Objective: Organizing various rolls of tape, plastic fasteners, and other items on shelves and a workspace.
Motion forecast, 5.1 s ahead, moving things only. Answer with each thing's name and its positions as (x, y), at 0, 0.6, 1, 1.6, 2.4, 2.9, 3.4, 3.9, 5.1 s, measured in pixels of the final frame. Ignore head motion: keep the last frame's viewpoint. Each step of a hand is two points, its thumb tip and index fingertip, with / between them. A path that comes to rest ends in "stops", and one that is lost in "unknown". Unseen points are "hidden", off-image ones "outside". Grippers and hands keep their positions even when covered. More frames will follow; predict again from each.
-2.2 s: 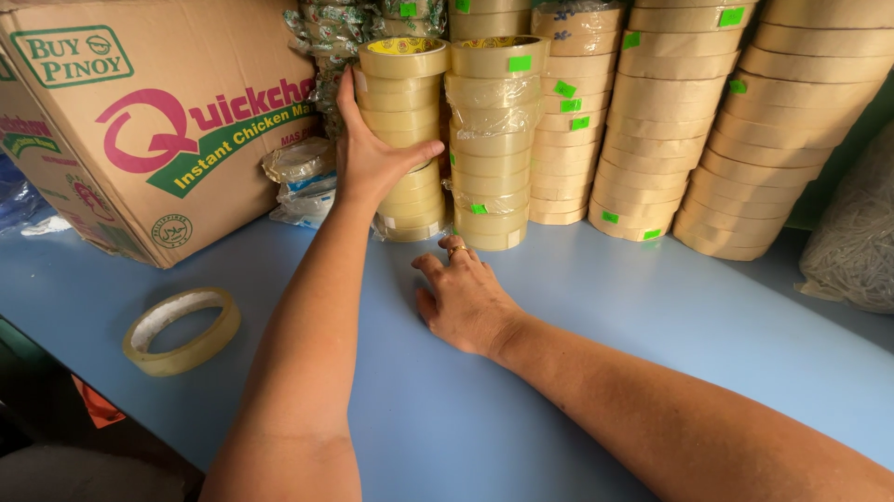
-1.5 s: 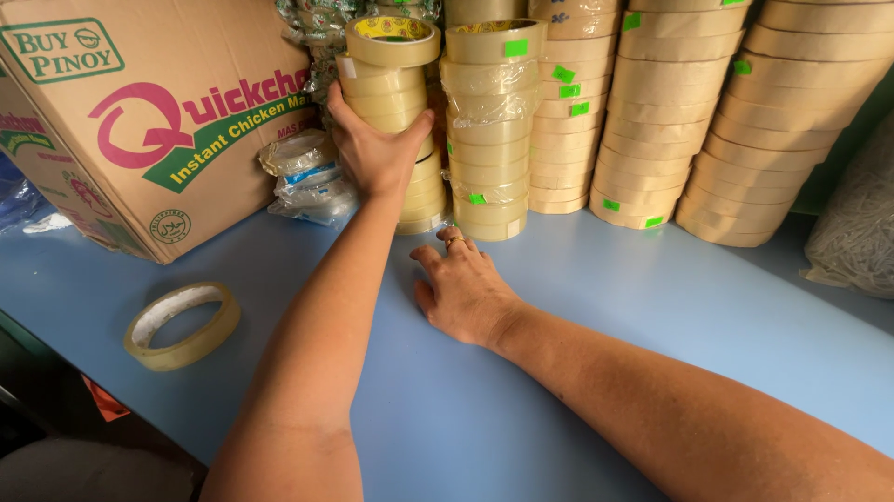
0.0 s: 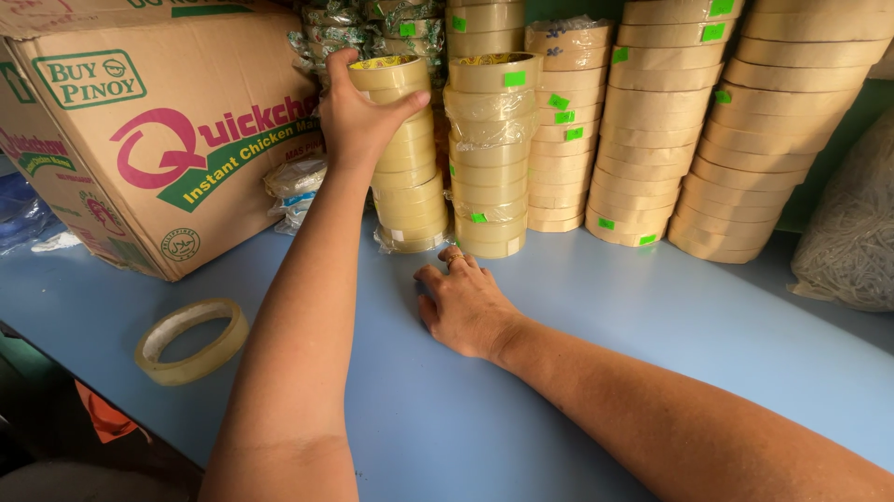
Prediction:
left hand: (423, 93)/(353, 53) (431, 75)/(364, 48) (434, 95)/(371, 57) (433, 98)/(363, 51) (429, 121)/(352, 45) (420, 122)/(339, 49) (424, 139)/(319, 92) (435, 175)/(346, 121) (435, 177)/(355, 139)

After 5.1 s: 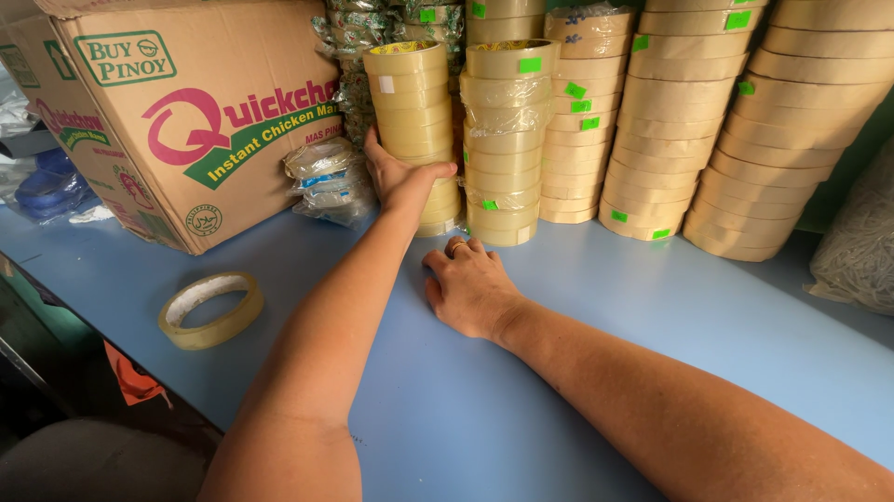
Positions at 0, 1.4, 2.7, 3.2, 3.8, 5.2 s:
left hand: (451, 166)/(373, 125) (332, 164)/(314, 153) (346, 175)/(302, 141) (363, 200)/(310, 154) (358, 196)/(294, 146) (456, 227)/(391, 188)

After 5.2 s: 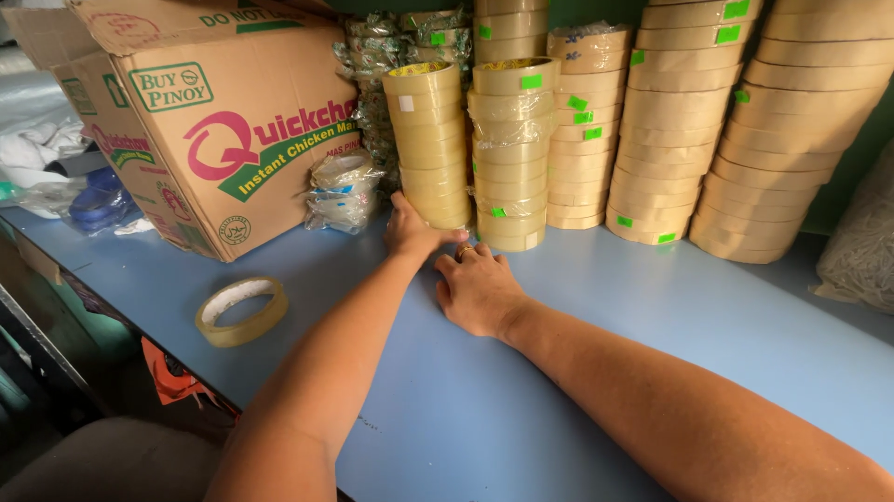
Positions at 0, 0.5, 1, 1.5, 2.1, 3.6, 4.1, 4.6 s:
left hand: (466, 236)/(405, 200) (435, 244)/(406, 201) (431, 247)/(404, 206) (454, 235)/(403, 201) (454, 238)/(404, 202) (374, 203)/(364, 196) (384, 236)/(381, 226) (361, 235)/(352, 234)

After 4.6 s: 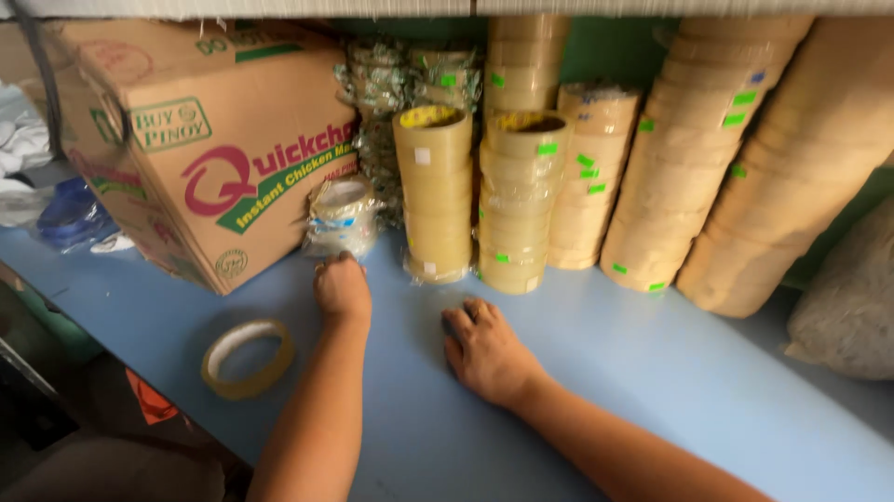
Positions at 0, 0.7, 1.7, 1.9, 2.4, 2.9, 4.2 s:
tall stack of clear tape rolls: (436, 195) (436, 195) (365, 175) (357, 174) (344, 162) stops
plastic-wrapped bundle of tape rolls: (341, 219) (374, 283) (400, 347) (398, 345) (387, 334) (400, 259) (416, 215)
left hand: (357, 263)/(348, 262) (400, 342)/(399, 345) (408, 455)/(402, 438) (411, 457)/(403, 436) (404, 438)/(390, 425) (445, 302)/(365, 276) (460, 352)/(383, 312)
right hand: (449, 340)/(448, 310) (471, 318)/(481, 283) (391, 253)/(414, 249) (379, 245)/(404, 247) (490, 325)/(495, 306) (510, 400)/(509, 369) (532, 347)/(567, 311)

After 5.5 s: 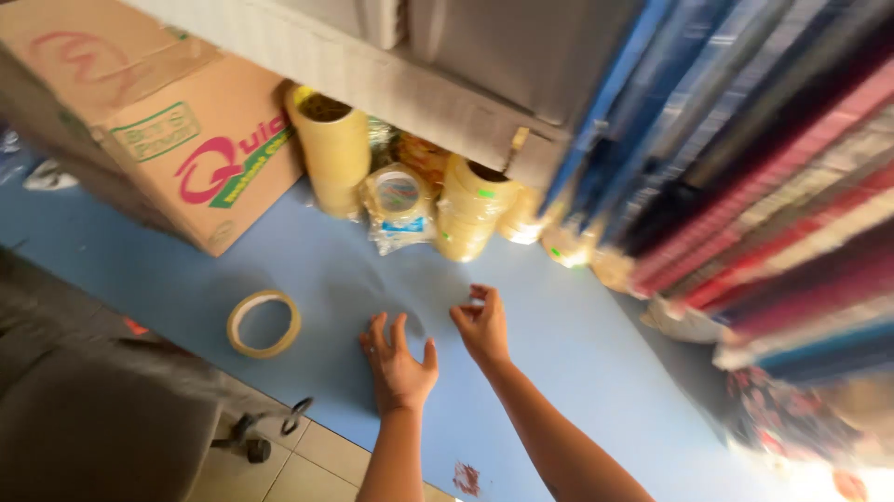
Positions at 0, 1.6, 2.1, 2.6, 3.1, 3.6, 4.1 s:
small clear plastic scrap: (474, 303) outside hidden hidden hidden hidden hidden
right hand: (454, 308)/(476, 286) outside unknown

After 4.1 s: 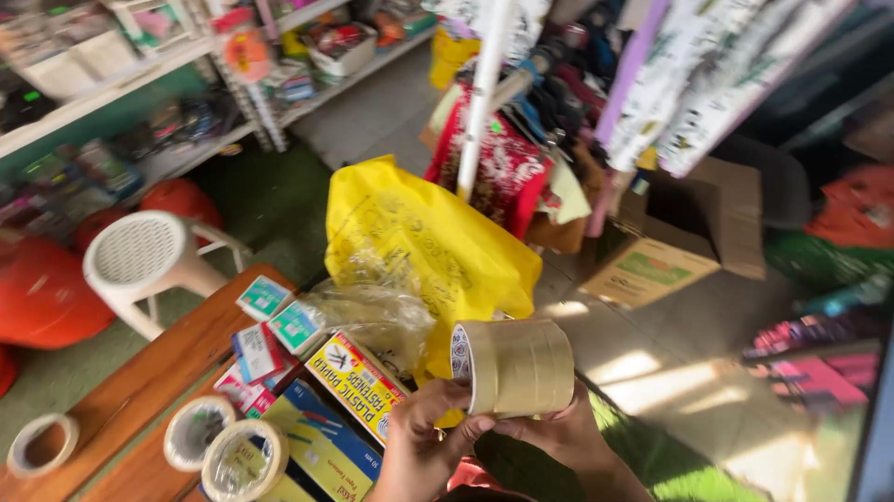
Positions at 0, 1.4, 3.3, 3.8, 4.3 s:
short stack of beige masking tape: (522, 367) outside outside outside outside
narrow beige masking tape roll: (472, 368) (804, 335) hidden hidden (761, 316)
left hand: (493, 423)/(485, 403) (845, 370)/(838, 331) unknown
right hand: (495, 426)/(496, 392) (876, 381)/outside outside outside outside

